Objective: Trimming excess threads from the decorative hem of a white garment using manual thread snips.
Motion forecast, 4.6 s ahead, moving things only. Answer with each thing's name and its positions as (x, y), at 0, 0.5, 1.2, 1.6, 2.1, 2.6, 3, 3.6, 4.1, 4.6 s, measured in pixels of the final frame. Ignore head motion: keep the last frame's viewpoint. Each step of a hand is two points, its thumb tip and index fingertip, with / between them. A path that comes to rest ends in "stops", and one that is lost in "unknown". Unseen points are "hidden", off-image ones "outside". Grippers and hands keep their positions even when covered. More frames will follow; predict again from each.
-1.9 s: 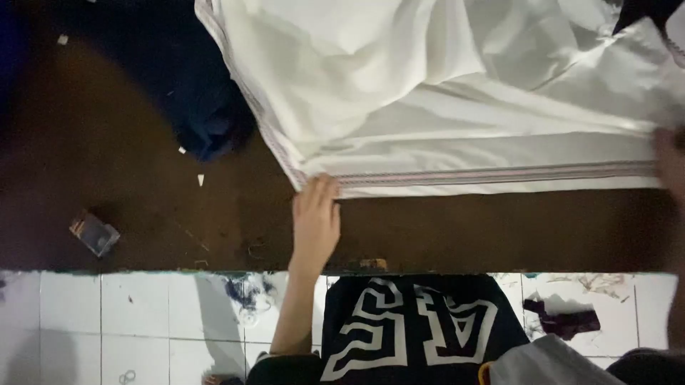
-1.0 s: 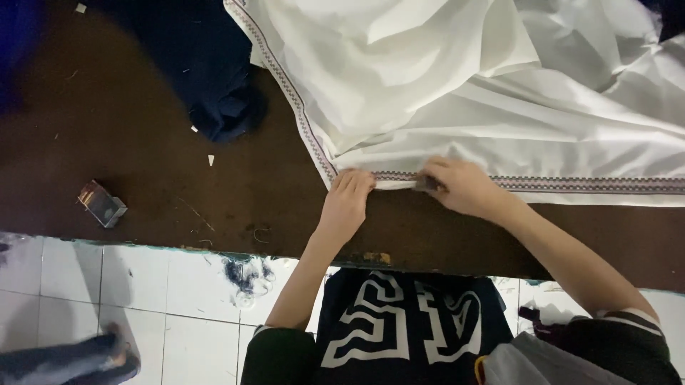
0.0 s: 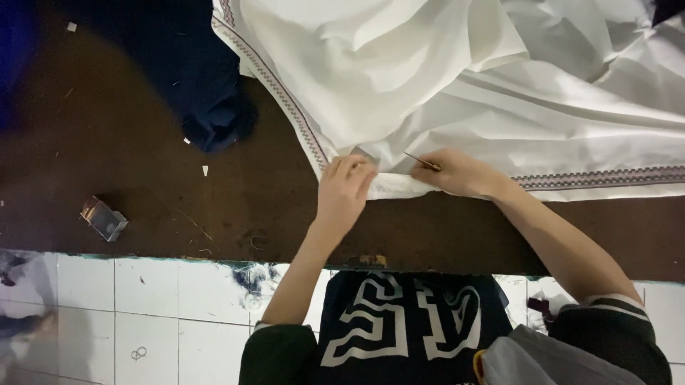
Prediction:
yellow-handled thread snips: (425, 163) (428, 159) (425, 167) (426, 163) (386, 182) (385, 176) (392, 176) (401, 181) (403, 185) (435, 175)
left hand: (375, 172)/(374, 172) (380, 177)/(376, 178) (381, 177)/(368, 163) (369, 169)/(365, 170) (361, 165)/(361, 167) (366, 168)/(361, 168) (366, 177)/(363, 177) (363, 183)/(367, 182) (357, 179)/(358, 182) (324, 184)/(326, 183)
right hand: (414, 174)/(426, 185) (420, 171)/(424, 182) (414, 171)/(424, 176) (425, 177)/(432, 155) (389, 191)/(407, 190) (387, 188)/(405, 187) (392, 183)/(411, 189) (404, 194)/(414, 186) (405, 197)/(414, 185) (430, 190)/(436, 173)

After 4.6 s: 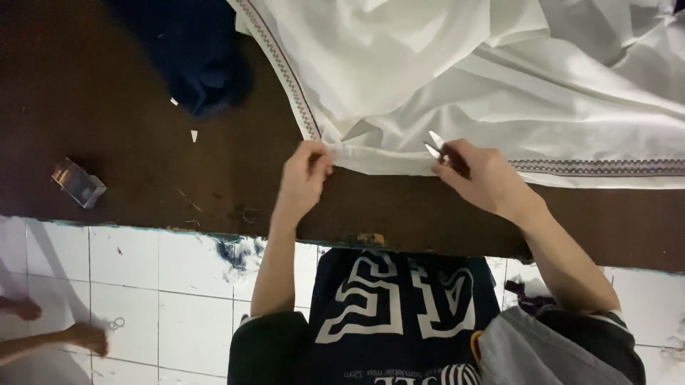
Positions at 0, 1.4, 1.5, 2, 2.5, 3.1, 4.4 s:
white garment with patterned hem: (471, 80) (458, 90) (457, 89) (452, 87) (452, 85) (455, 86) (460, 93)
yellow-handled thread snips: (444, 154) (449, 161) (447, 161) (354, 167) (355, 166) (368, 168) (578, 186)
left hand: (326, 157)/(328, 157) (328, 161)/(326, 162) (325, 163)/(325, 165) (330, 180)/(329, 183) (335, 189)/(334, 191) (327, 161)/(328, 161) (231, 220)/(207, 204)
right hand: (438, 169)/(444, 152) (440, 172)/(448, 154) (438, 171)/(444, 155) (362, 177)/(370, 165) (364, 175)/(372, 169) (368, 177)/(382, 165) (565, 202)/(574, 184)

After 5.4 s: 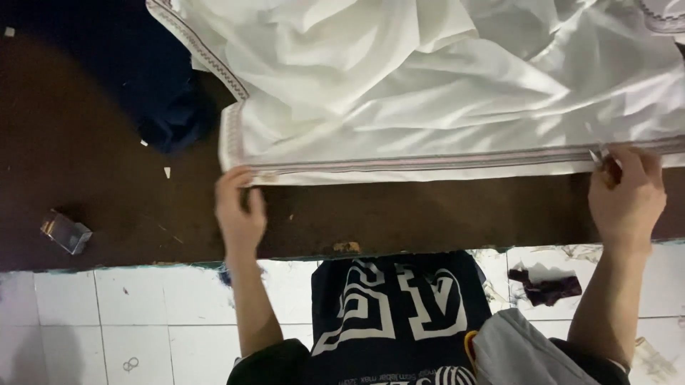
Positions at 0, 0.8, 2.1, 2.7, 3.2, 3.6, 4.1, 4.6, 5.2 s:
white garment with patterned hem: (439, 83) (419, 103) (421, 103) (423, 108) (425, 108) (425, 109) (425, 110) (422, 110) (415, 108)
yellow-handled thread snips: (604, 161) (441, 176) (434, 155) (433, 183) (450, 180) (446, 180) (441, 183) (485, 166) (465, 194)
left hand: (253, 188)/(251, 178) (383, 179)/(383, 174) (474, 262)/(463, 251) (403, 177)/(406, 174) (415, 177)/(411, 175) (403, 174)/(406, 178) (410, 177)/(411, 179) (378, 199)/(366, 179) (287, 202)/(285, 193)
right hand: (609, 172)/(611, 150) (441, 191)/(445, 165) (429, 162)/(432, 142) (435, 193)/(443, 176) (449, 192)/(455, 173) (451, 193)/(457, 177) (445, 191)/(447, 181) (471, 176)/(494, 159) (459, 200)/(461, 174)

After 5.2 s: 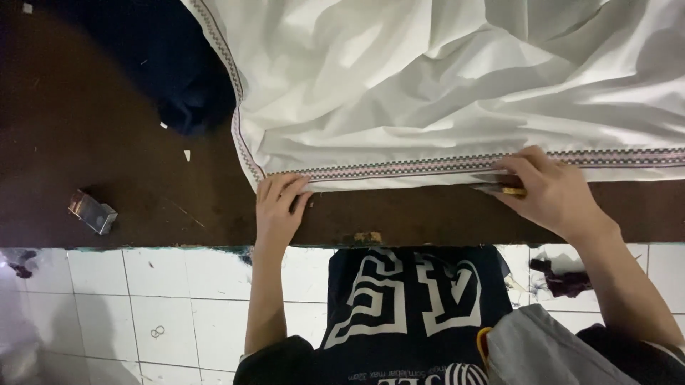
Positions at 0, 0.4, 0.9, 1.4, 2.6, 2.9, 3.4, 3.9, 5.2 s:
white garment with patterned hem: (455, 91) (444, 92) (428, 93) (415, 99) (410, 96) (404, 98) (406, 86) (389, 91) (403, 81)
yellow-handled thread snips: (501, 186) (494, 175) (489, 153) (362, 199) (328, 179) (316, 184) (304, 189) (330, 191) (326, 171)
left hand: (309, 189)/(307, 179) (317, 188)/(309, 187) (305, 179)/(308, 179) (313, 181)/(304, 184) (292, 191)/(284, 176) (289, 188)/(288, 188) (290, 189)/(287, 191) (284, 226)/(281, 221) (312, 192)/(301, 183)
right hand: (494, 192)/(499, 164) (501, 177)/(502, 166) (500, 162)/(508, 162) (372, 201)/(359, 179) (328, 184)/(330, 172) (313, 195)/(334, 183) (307, 194)/(326, 187) (330, 202)/(330, 180) (312, 184)/(318, 179)

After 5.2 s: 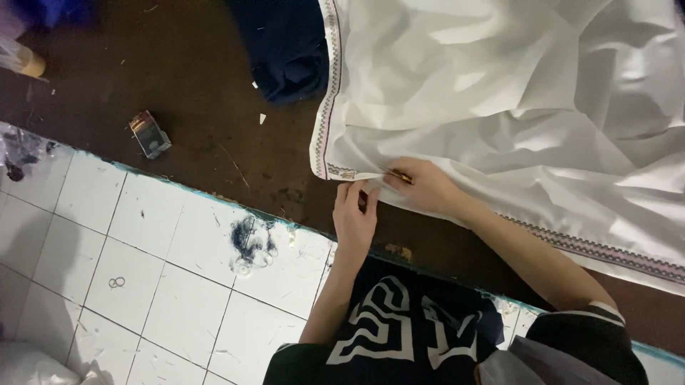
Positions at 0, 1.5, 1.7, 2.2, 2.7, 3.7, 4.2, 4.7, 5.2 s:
white garment with patterned hem: (508, 120) (500, 130) (498, 131) (493, 133) (488, 135) (492, 136) (490, 137) (478, 136) (479, 140)
yellow-handled thread snips: (397, 174) (401, 180) (403, 179) (392, 207) (390, 198) (386, 194) (385, 194) (405, 189) (382, 184)
left hand: (373, 190)/(366, 178) (384, 189)/(372, 176) (376, 184)/(374, 179) (372, 184)/(373, 183) (370, 183)/(371, 182) (371, 183)/(370, 184) (364, 185)/(365, 185) (269, 246)/(274, 251) (365, 189)/(347, 189)
right hand: (381, 181)/(385, 180) (397, 188)/(390, 176) (399, 185)/(391, 176) (390, 221)/(394, 198) (388, 206)/(409, 205) (388, 203)/(403, 203) (388, 198)/(402, 202) (403, 202)/(414, 190) (376, 191)/(374, 181)

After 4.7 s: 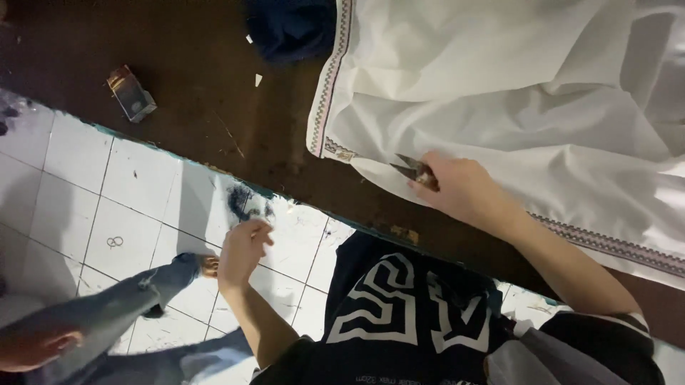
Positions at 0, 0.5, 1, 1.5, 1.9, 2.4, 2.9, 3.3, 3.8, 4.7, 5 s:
white garment with patterned hem: (508, 115) (510, 121) (519, 121) (523, 119) (533, 118) (538, 115) (537, 114) (538, 116) (542, 112) (536, 118) (539, 117)
yellow-handled thread snips: (417, 172) (393, 165) (417, 145) (410, 167) (426, 141) (437, 139) (437, 130) (437, 149) (415, 189) (439, 168) (435, 186)
left hand: (267, 226)/(272, 230) (372, 168)/(352, 167) (377, 165)/(370, 147) (377, 161)/(379, 160) (385, 160)/(385, 169) (413, 171)/(400, 149) (405, 171)/(402, 163) (384, 168)/(387, 180) (392, 176)/(394, 184) (397, 169)/(398, 177) (395, 168)/(397, 178)
right hand: (415, 187)/(427, 173) (385, 172)/(383, 161) (401, 147)/(402, 155) (397, 166)/(392, 158) (403, 147)/(403, 160) (412, 141)/(408, 151) (416, 135)/(414, 149) (419, 144)/(424, 134) (418, 201)/(429, 188) (426, 172)/(424, 166) (427, 199)/(434, 181)

